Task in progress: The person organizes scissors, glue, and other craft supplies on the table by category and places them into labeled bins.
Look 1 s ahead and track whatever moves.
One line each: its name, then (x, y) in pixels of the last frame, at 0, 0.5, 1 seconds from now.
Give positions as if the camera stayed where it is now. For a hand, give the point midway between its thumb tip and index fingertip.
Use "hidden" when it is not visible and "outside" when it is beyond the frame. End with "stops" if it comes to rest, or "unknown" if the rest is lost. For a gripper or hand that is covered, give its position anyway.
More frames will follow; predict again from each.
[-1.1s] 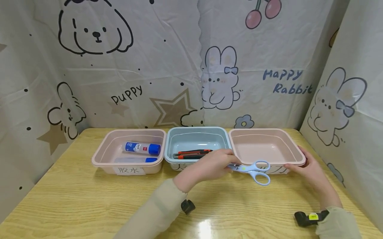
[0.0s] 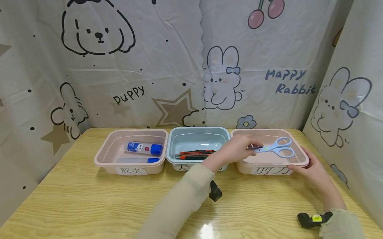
light blue scissors: (273, 148) (270, 152) (265, 155)

